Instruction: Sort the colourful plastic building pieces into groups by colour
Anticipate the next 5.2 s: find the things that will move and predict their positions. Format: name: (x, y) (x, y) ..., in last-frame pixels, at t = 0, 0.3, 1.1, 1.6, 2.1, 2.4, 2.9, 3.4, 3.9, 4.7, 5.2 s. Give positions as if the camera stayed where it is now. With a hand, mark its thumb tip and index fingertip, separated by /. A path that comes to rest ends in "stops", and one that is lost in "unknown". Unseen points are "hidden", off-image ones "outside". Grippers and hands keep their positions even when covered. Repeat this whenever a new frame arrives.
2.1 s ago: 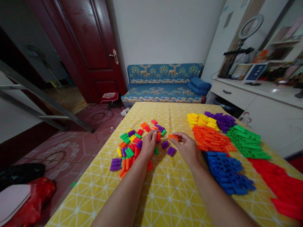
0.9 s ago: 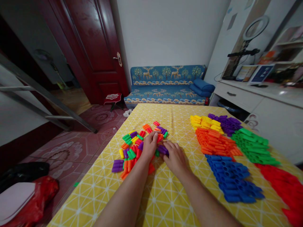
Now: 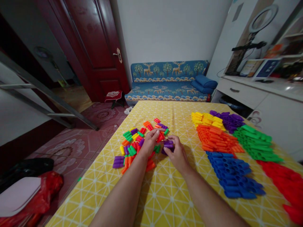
pile of mixed-colour pieces: (136, 144) (136, 144) (136, 144) (136, 144) (136, 144) (136, 144) (136, 144) (136, 144) (136, 144) (143, 140) (150, 151)
red plastic piece: (160, 136) (161, 137) (148, 136) (148, 136) (148, 136) (151, 137) (155, 139) (161, 133) hidden hidden hidden
purple plastic piece: hidden hidden (160, 129) (159, 127) (161, 129) (168, 135) (171, 140) (171, 142) (171, 145) hidden hidden
left hand: (161, 131)/(164, 131) (162, 132)/(166, 131) (145, 126)/(150, 121) (141, 127)/(149, 122) (141, 126)/(149, 122) (145, 125)/(154, 122) (153, 127)/(162, 127) (162, 131)/(163, 129) (157, 132)/(159, 128) (168, 129)/(166, 127) (154, 135)/(156, 134)
right hand: (166, 147)/(168, 138) (165, 149)/(166, 138) (174, 138)/(173, 131) (174, 137)/(172, 132) (175, 137)/(172, 132) (167, 142)/(170, 129) (169, 140)/(170, 137) (169, 142)/(170, 136) (167, 144)/(166, 140) (180, 135)/(177, 134) (179, 135)/(177, 131)

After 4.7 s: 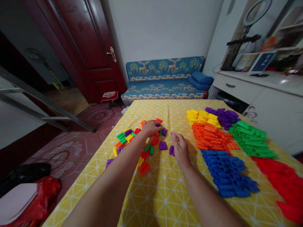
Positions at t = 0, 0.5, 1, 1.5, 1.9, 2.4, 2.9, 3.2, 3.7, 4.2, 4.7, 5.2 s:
pile of mixed-colour pieces: (135, 143) (139, 154) (142, 150) (153, 153) (156, 151) (150, 155) stops
small purple plastic piece: hidden hidden (101, 173) (101, 173) (101, 173) (101, 173) (108, 175) (139, 137) hidden hidden hidden hidden
bunch of purple pieces: hidden hidden hidden hidden hidden hidden hidden hidden (168, 148) (167, 142) (168, 139) (207, 112)
left hand: (163, 129)/(161, 126) (147, 136)/(150, 135) (136, 132)/(138, 129) (162, 127)/(162, 124) (167, 128)/(165, 121) (142, 143)/(146, 136) (109, 175)/(114, 170) (144, 140)/(145, 137) (156, 139)/(157, 135) (155, 142)/(160, 138) stops
right hand: (174, 135)/(171, 133) (172, 135)/(171, 131) (171, 135)/(169, 132) (173, 135)/(169, 132) (173, 134)/(169, 133) (173, 134)/(168, 133) (173, 135)/(168, 135) (172, 135)/(168, 135) (166, 153)/(159, 142) (164, 142)/(162, 138) (168, 139)/(167, 135) (204, 113)/(207, 111)

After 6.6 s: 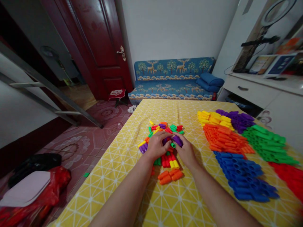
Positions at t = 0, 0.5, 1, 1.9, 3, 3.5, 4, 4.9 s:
bunch of purple pieces: (178, 141) (183, 138) (176, 138) (182, 138) (193, 133) (236, 109) hidden hidden
green plastic pieces: hidden hidden hidden hidden (183, 134) (183, 134) (183, 134) (176, 132)
left hand: (170, 141)/(174, 136) (171, 145)/(175, 137) (172, 141)/(173, 136) (168, 139)/(167, 135) (169, 138)/(172, 135) (170, 139)/(175, 138) (170, 138)/(174, 137) (169, 138)/(172, 137)
right hand: (175, 142)/(173, 132) (179, 136)/(177, 132) (174, 140)/(171, 130) (181, 136)/(179, 134) (196, 128)/(195, 127) (237, 103)/(240, 103) (218, 104)/(218, 104) (175, 134)/(171, 132)

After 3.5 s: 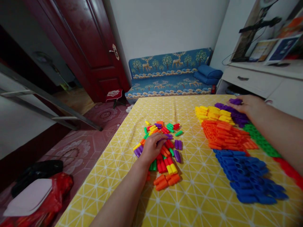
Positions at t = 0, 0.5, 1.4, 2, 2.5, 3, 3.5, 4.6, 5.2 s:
green plastic pieces: (179, 134) (179, 134) (172, 132) (173, 139) (174, 136) (169, 137) (172, 137) (271, 121) hidden
left hand: (166, 140)/(171, 138) (166, 139)/(169, 138) (164, 139)/(168, 137) (164, 139)/(168, 138) (164, 139)/(167, 137) (165, 142)/(167, 133) (165, 142)/(168, 139) stops
right hand: (236, 95)/(239, 95) (215, 98)/(215, 98) (172, 133)/(168, 131) (172, 141)/(168, 132) (171, 137)/(169, 128) (167, 138)/(165, 131) (172, 138)/(167, 128) (275, 117)/(278, 117) (179, 159)/(171, 144)

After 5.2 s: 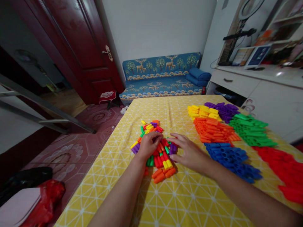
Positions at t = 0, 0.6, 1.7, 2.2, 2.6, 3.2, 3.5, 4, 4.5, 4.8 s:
pile of mixed-colour pieces: (158, 152) (158, 152) (158, 152) (156, 146) (156, 141) (163, 154) stops
small green plastic piece: (167, 150) (166, 148) (173, 147) (180, 137) stops
yellow plastic piece: (167, 164) (167, 164) (167, 164) (164, 168) (167, 161) (170, 150) (172, 145) (174, 146) stops
bunch of green pieces: hidden hidden (149, 159) (149, 159) (149, 159) (149, 159) (149, 159) (149, 159) (147, 161) (155, 152)
left hand: (161, 137)/(164, 137) (160, 137)/(164, 136) (160, 134)/(163, 134) (121, 122)/(129, 121) (143, 137)/(143, 130) (165, 146)/(165, 139) (156, 136)/(152, 124) (164, 143)/(164, 136) (152, 134)/(151, 128) (152, 135)/(152, 129)
right hand: (174, 153)/(167, 140) (167, 151)/(164, 144) (170, 146)/(168, 144) (158, 183)/(153, 160) (164, 150)/(159, 144) (163, 147)/(159, 135) (168, 143)/(164, 133) (167, 145)/(170, 130) (147, 178)/(141, 167) (153, 160)/(151, 156)

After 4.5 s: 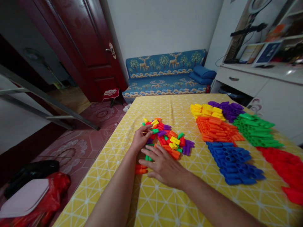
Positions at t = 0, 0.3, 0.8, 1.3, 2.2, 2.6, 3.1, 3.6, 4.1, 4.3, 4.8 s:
bunch of green pieces: (149, 157) (156, 148) (160, 151) (171, 138) (178, 135) (175, 135) (171, 135) (216, 120) (253, 117) (248, 117) hidden
left hand: (153, 132)/(153, 126) (154, 133)/(154, 127) (153, 130)/(153, 131) (164, 137)/(164, 138) (176, 140)/(174, 138) (172, 137)/(171, 129) (168, 135)/(168, 130) (168, 139)/(171, 134) (169, 139)/(173, 137) stops
right hand: (148, 174)/(142, 163) (154, 157)/(152, 153) (158, 154)/(156, 146) (174, 135)/(173, 133) (174, 136)/(175, 132) (174, 135)/(173, 134) (171, 137)/(168, 132) (213, 119)/(221, 108) (251, 114)/(258, 111) (249, 112)/(252, 111) (235, 107)/(234, 102)

